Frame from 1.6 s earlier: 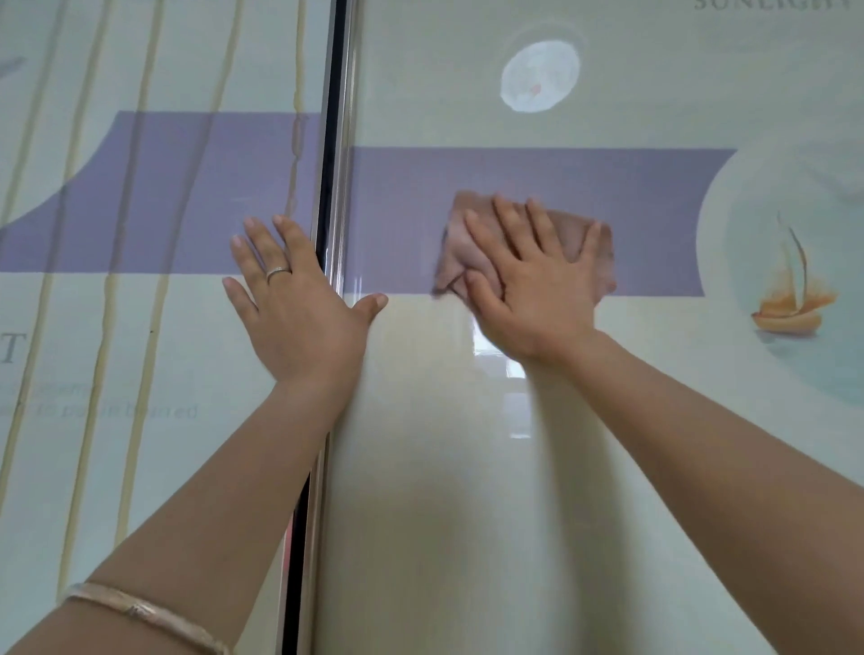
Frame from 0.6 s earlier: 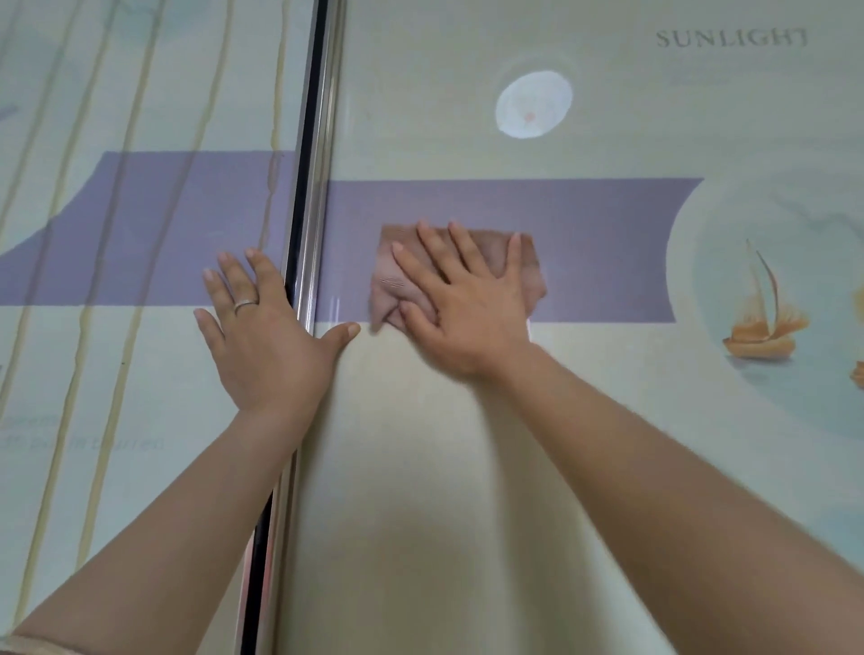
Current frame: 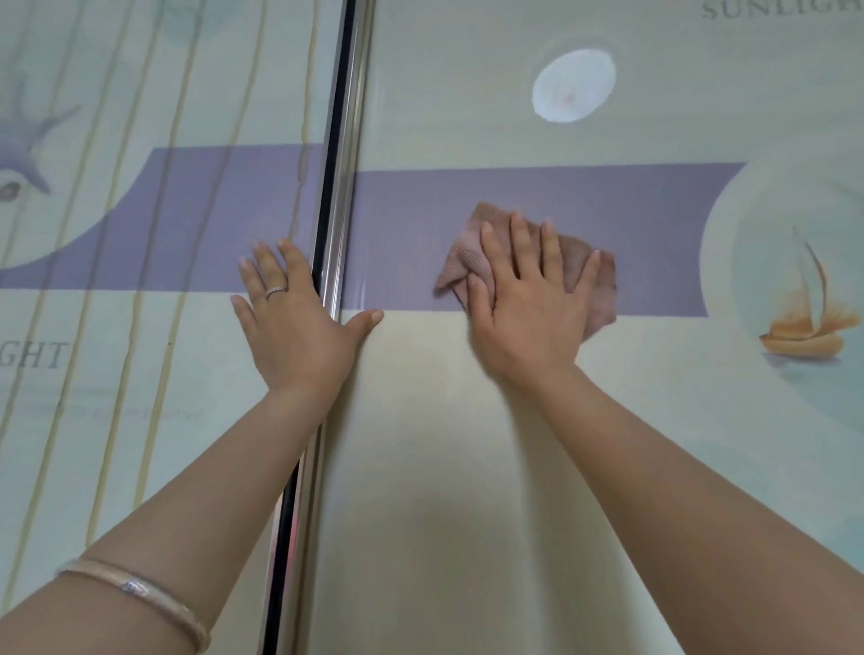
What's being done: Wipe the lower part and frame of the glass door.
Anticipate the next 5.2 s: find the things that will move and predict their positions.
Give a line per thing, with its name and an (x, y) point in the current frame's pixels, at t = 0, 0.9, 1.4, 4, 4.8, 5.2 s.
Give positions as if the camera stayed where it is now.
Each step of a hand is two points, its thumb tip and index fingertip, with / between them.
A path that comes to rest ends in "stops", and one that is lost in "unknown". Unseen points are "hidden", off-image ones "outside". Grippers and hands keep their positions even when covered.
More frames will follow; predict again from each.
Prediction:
pink cleaning cloth: (528, 270) outside outside hidden hidden outside
left hand: (374, 299)/(273, 230) (264, 32)/(226, 8) (265, 41)/(240, 46) outside outside outside
right hand: (498, 291)/(499, 255) outside outside unknown

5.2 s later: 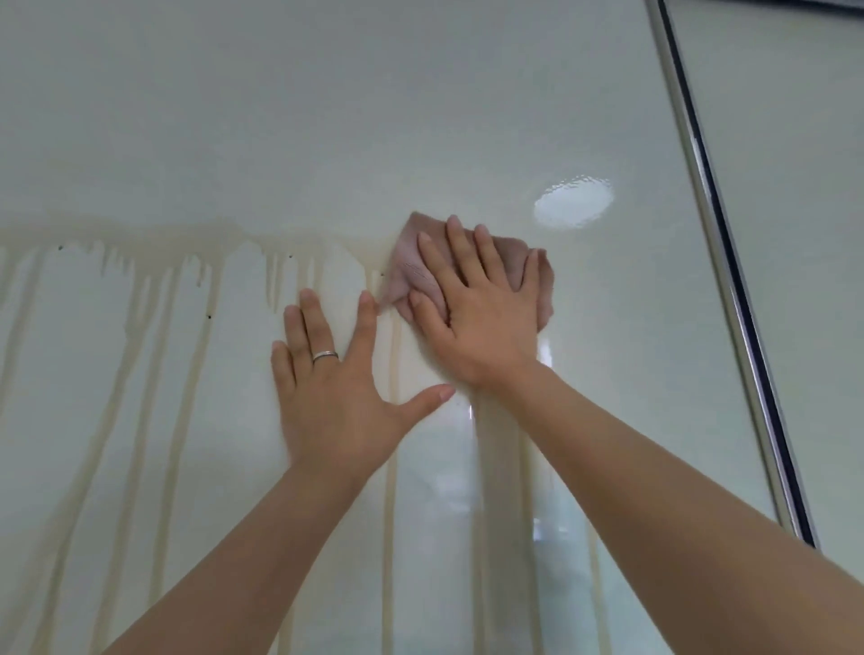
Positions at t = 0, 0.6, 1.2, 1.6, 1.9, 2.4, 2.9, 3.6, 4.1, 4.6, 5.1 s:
pink cleaning cloth: (468, 274) (482, 290) (559, 353) (528, 449) (524, 479) (516, 532) (521, 568) (523, 622) (547, 607) outside outside
left hand: (465, 384)/(362, 276) (457, 379)/(365, 278) (453, 380)/(365, 281) (460, 523)/(355, 369) (436, 584)/(337, 419) (427, 582)/(344, 417) (428, 581)/(346, 416) (425, 578)/(346, 415) (423, 571)/(343, 415) outside/(348, 623) outside/(347, 622)
right hand: (419, 310)/(438, 273) (430, 313)/(431, 256) (508, 377)/(504, 311) (464, 475)/(468, 404) unknown

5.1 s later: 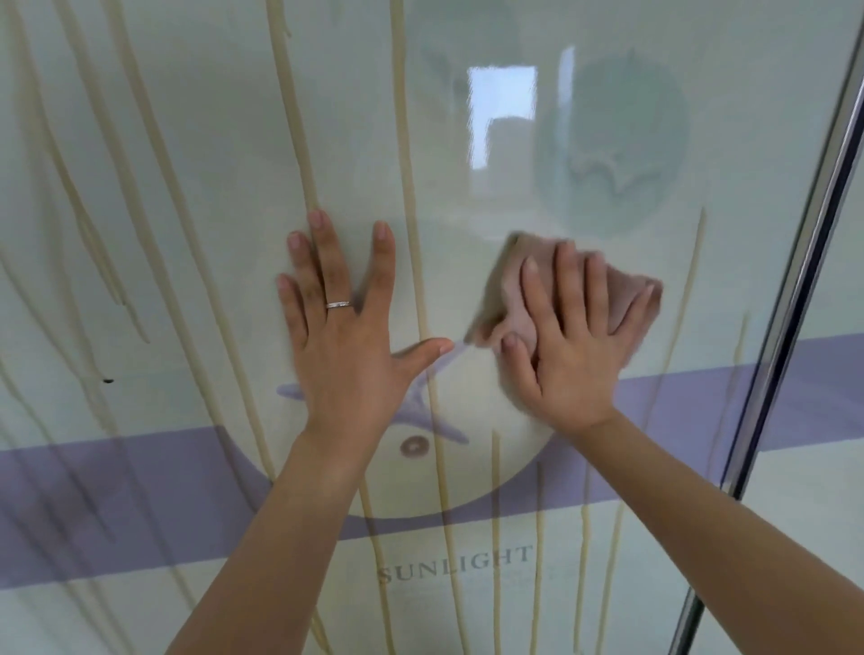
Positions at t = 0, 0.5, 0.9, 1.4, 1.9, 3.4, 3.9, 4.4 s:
pink cleaning cloth: (574, 300) (575, 268) (574, 351) (589, 287) (573, 268) (687, 333) (706, 261) (723, 169)
left hand: (448, 335)/(371, 223) (453, 331)/(367, 219) (457, 324)/(365, 221) (462, 325)/(368, 220) (458, 327)/(368, 218) (569, 326)/(473, 227) (578, 321)/(478, 226) (576, 320)/(479, 224)
right hand: (508, 315)/(530, 245) (514, 284)/(541, 215) (515, 369)/(546, 307) (537, 296)/(584, 239) (523, 269)/(566, 216) (621, 356)/(647, 291) (636, 282)/(668, 209) (650, 194)/(681, 115)

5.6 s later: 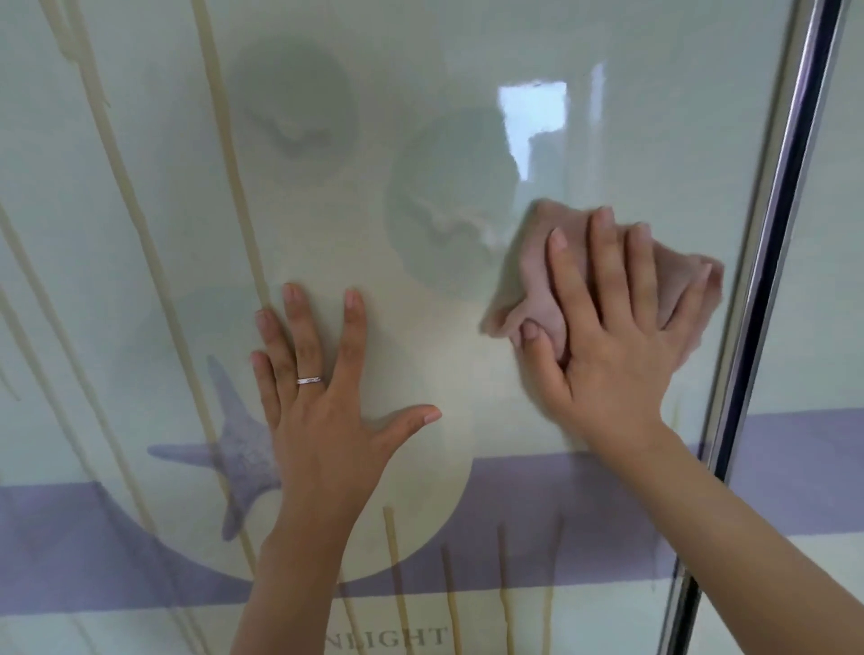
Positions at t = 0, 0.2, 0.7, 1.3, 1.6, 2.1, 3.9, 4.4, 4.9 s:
pink cleaning cloth: (609, 284) (611, 375) (616, 447) (632, 383) (614, 478) (572, 464) outside outside outside
left hand: (439, 393)/(345, 284) (442, 394)/(343, 286) (444, 397)/(343, 287) (445, 394)/(342, 285) (448, 393)/(342, 286) (444, 395)/(340, 288) (94, 121)/outside (74, 104)/outside (38, 108)/outside
right hand: (531, 308)/(560, 229) (539, 393)/(577, 323) (544, 462)/(574, 397) (566, 401)/(601, 328) (546, 493)/(563, 433) (504, 474)/(522, 411) (112, 24)/outside unknown

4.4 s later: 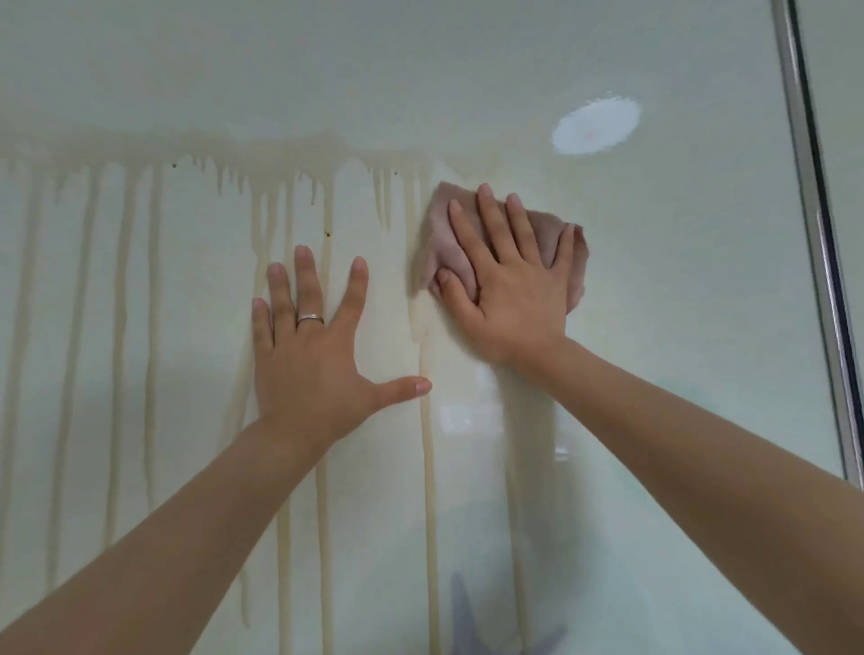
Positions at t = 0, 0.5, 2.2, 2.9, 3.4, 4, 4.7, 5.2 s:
pink cleaning cloth: (509, 247) (511, 193) (469, 265) (380, 168) (391, 231) (397, 354) (423, 270) (405, 335)
left hand: (442, 376)/(351, 243) (434, 382)/(351, 247) (382, 372)/(307, 231) (300, 321)/(219, 184) (301, 324)/(222, 187) (293, 320)/(220, 183) (293, 326)/(222, 190) (285, 336)/(207, 197)

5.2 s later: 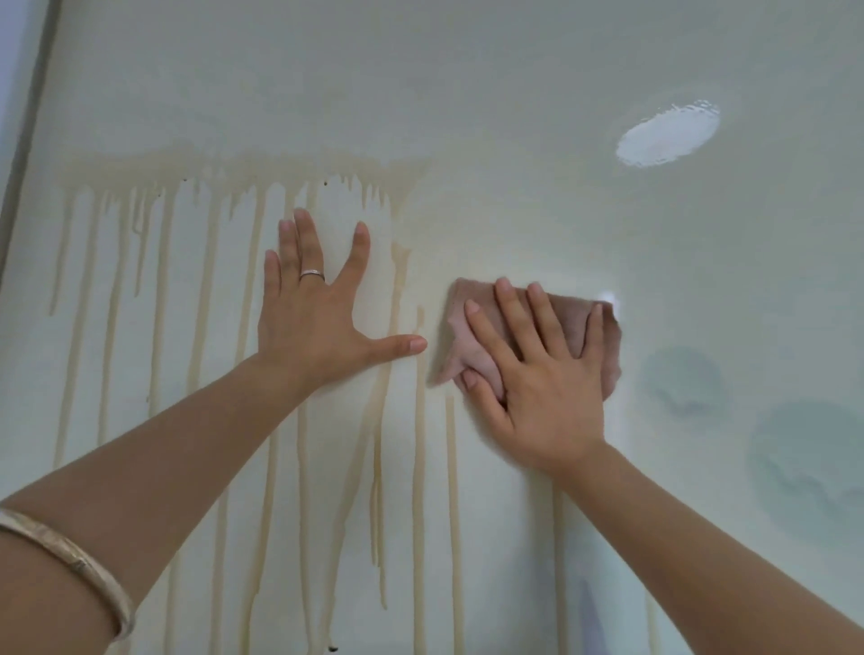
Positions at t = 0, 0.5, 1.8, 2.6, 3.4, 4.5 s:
pink cleaning cloth: (532, 340) (531, 322) (546, 400) (529, 577) (532, 557) (589, 638)
left hand: (429, 336)/(359, 210) (424, 424)/(348, 308) (422, 423)/(357, 307) (455, 530)/(360, 415) (432, 590)/(357, 482) (431, 593)/(358, 483)
right hand: (468, 360)/(475, 299) (467, 337)/(473, 283) (480, 420)/(483, 357) (458, 599)/(464, 519) (466, 568)/(487, 495) (514, 649)/(532, 562)

